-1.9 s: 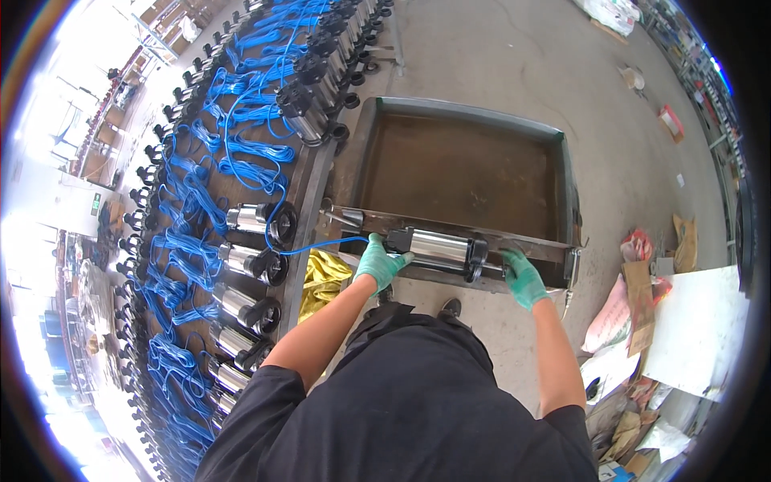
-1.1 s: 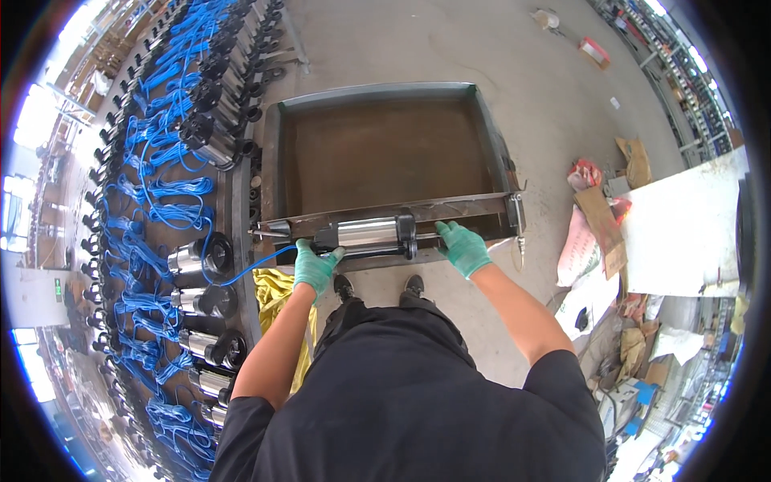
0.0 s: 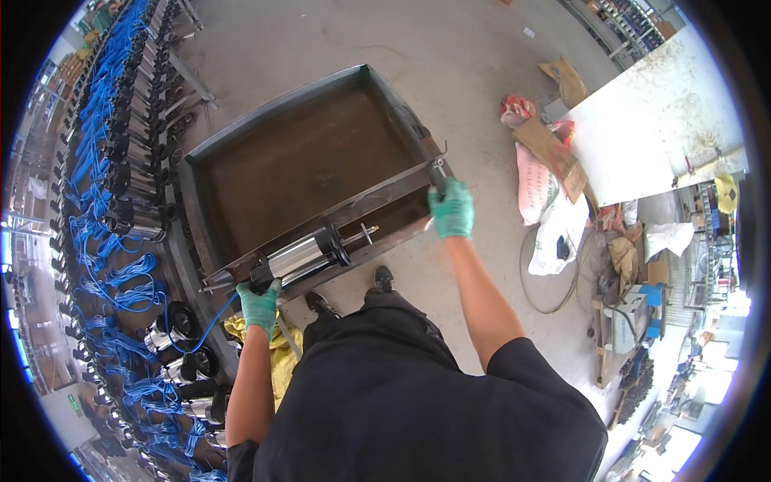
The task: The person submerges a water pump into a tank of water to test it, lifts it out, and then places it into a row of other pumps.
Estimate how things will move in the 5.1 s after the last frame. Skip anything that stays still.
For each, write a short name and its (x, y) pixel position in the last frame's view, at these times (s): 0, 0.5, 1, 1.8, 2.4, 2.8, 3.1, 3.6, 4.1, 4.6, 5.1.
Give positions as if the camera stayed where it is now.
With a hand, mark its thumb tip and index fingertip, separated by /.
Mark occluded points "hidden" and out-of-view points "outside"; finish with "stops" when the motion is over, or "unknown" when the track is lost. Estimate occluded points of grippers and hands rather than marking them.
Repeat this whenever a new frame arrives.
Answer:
steel and black water pump with blue cable: (298, 258) (296, 258) (297, 257) (299, 259) (300, 259) (308, 256) (316, 251) (320, 251) stops
metal air chuck with hose: (443, 184) (424, 216) (402, 251) (401, 252) (442, 213) (463, 192) (446, 195) (437, 195) stops
thin metal valve fitting: (217, 287) (217, 287) (217, 287) (217, 287) (217, 287) (217, 287) (219, 285) (231, 280) (239, 287) (247, 286) (249, 285)
left hand: (279, 280)/(257, 275) (280, 281)/(258, 275) (280, 281)/(257, 275) (279, 281)/(258, 278) (282, 280)/(259, 274) (291, 278)/(268, 275) (225, 283)/(222, 281) (214, 279)/(218, 279) (227, 290)/(228, 287) (234, 283)/(240, 285) (234, 282)/(246, 275)
right hand: (428, 193)/(443, 185) (426, 161)/(441, 151) (386, 216)/(378, 221) (384, 217)/(378, 222) (462, 172)/(461, 163) (448, 164)/(453, 160) (411, 160)/(419, 145) (320, 214)/(322, 206) stops

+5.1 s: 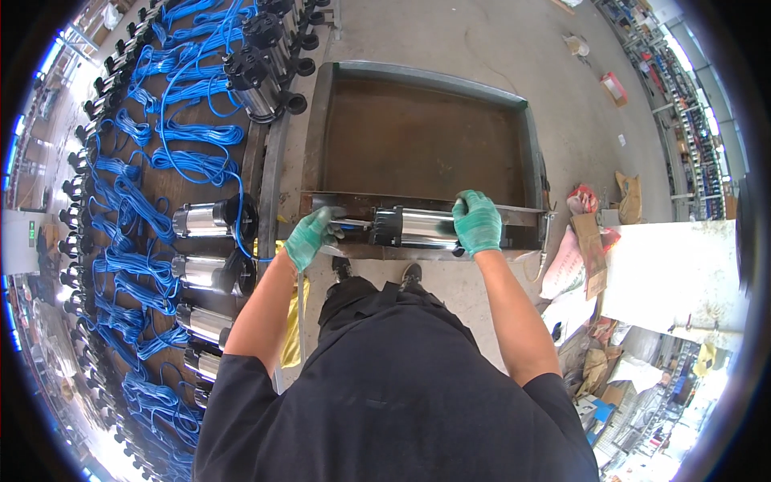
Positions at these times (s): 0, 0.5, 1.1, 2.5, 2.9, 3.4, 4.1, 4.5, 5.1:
metal air chuck with hose: (546, 240) (546, 240) (546, 240) (546, 240) (546, 240) (546, 240) (546, 240) (540, 240) (343, 256)
thin metal valve fitting: (346, 222) (347, 222) (348, 222) (346, 223) (347, 223) (345, 224) (326, 222) (345, 222) (343, 223)
left hand: (330, 210)/(341, 210) (339, 227)/(340, 214) (333, 216)/(342, 212) (338, 230)/(336, 214) (337, 235)/(329, 229) (336, 223)/(338, 230) (311, 230)/(299, 204) (341, 240)/(331, 214) (303, 205)/(313, 210)
right hand: (461, 201)/(463, 197) (460, 200)/(462, 198) (460, 201)/(462, 198) (459, 202)/(461, 199) (459, 202)/(460, 199) (457, 204)/(459, 200) (512, 215)/(520, 211) (534, 238)/(527, 239) (418, 251)/(419, 232)

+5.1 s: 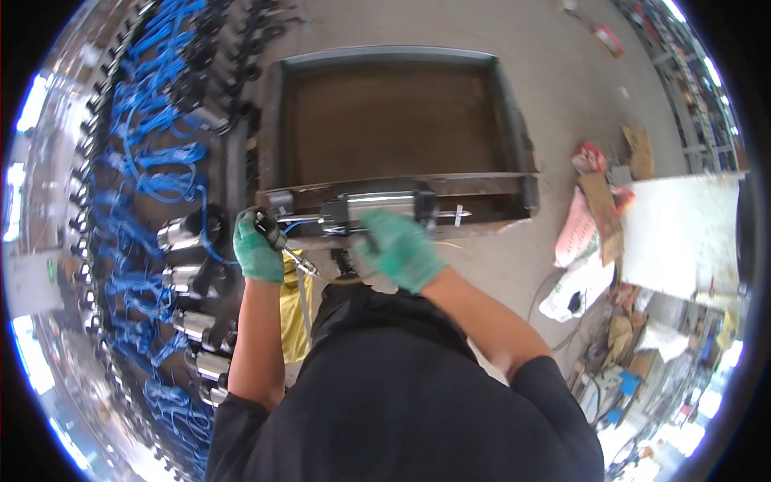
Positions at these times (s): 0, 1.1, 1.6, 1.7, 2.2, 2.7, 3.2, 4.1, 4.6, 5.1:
steel and black water pump with blue cable: (379, 211) (385, 215) (378, 211) (378, 211) (378, 211) (378, 211) (378, 211) (431, 141) (390, 142) (382, 138)
metal air chuck with hose: (289, 252) (271, 259) (274, 254) (276, 251) (427, 224) (531, 207) (536, 197) hidden hidden hidden
thin metal valve fitting: (298, 218) (298, 218) (298, 218) (298, 218) (298, 218) (298, 218) (298, 218) (351, 133) (329, 143) (325, 145)
left hand: (252, 208)/(262, 211) (276, 206)/(282, 215) (266, 205)/(274, 212) (262, 205)/(272, 212) (391, 206)/(396, 199) (292, 232)/(294, 228) (265, 263)/(256, 251) (301, 177)/(294, 180) (314, 165)/(310, 174) (309, 166)/(303, 177)
right hand: (362, 238)/(362, 217) (417, 185)/(414, 182) (414, 184)/(411, 177) (401, 204)/(400, 192) (529, 274)/(531, 254) (532, 228)/(535, 223) (498, 206)/(505, 197) (468, 134)/(470, 128) (421, 134)/(423, 122) (438, 142)/(442, 130)

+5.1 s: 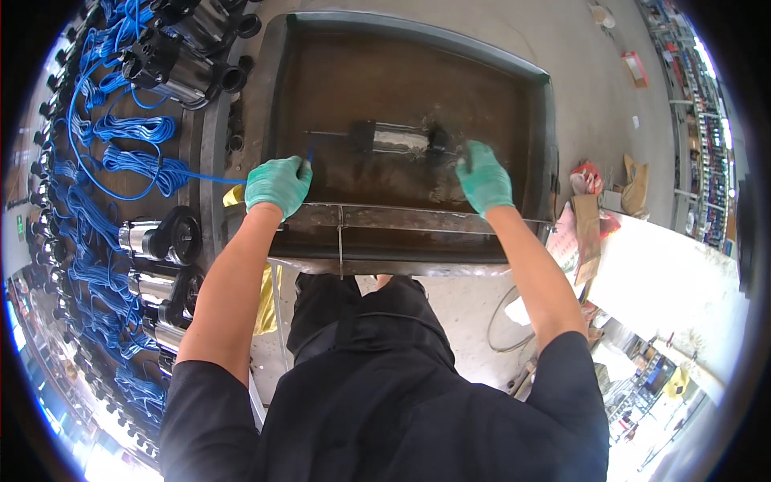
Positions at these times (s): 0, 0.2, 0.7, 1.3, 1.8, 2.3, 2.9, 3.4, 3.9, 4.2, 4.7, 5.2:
left hand: (307, 163)/(297, 173) (305, 159)/(294, 171) (297, 156)/(285, 169) (294, 157)/(283, 168) (292, 157)/(282, 164) (292, 157)/(281, 167) (291, 156)/(280, 167) (292, 157)/(280, 167) (293, 156)/(281, 167) (293, 157)/(282, 166) (290, 158)/(286, 147) (421, 131)/(413, 125)
right hand: (464, 160)/(471, 145) (515, 177)/(519, 169) (519, 176)/(519, 182) stops

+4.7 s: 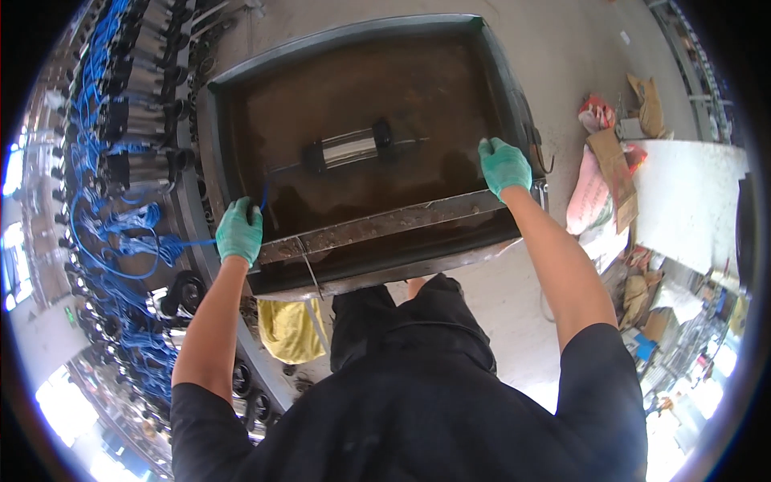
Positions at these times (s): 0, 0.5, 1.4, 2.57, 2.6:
steel and black water pump with blue cable: (348, 148) (360, 143) (354, 165) (352, 171) (349, 171)
left hand: (256, 205)/(251, 197) (369, 134)/(361, 131) (356, 163)/(352, 158) (351, 168)/(347, 161) (348, 167)/(343, 161)

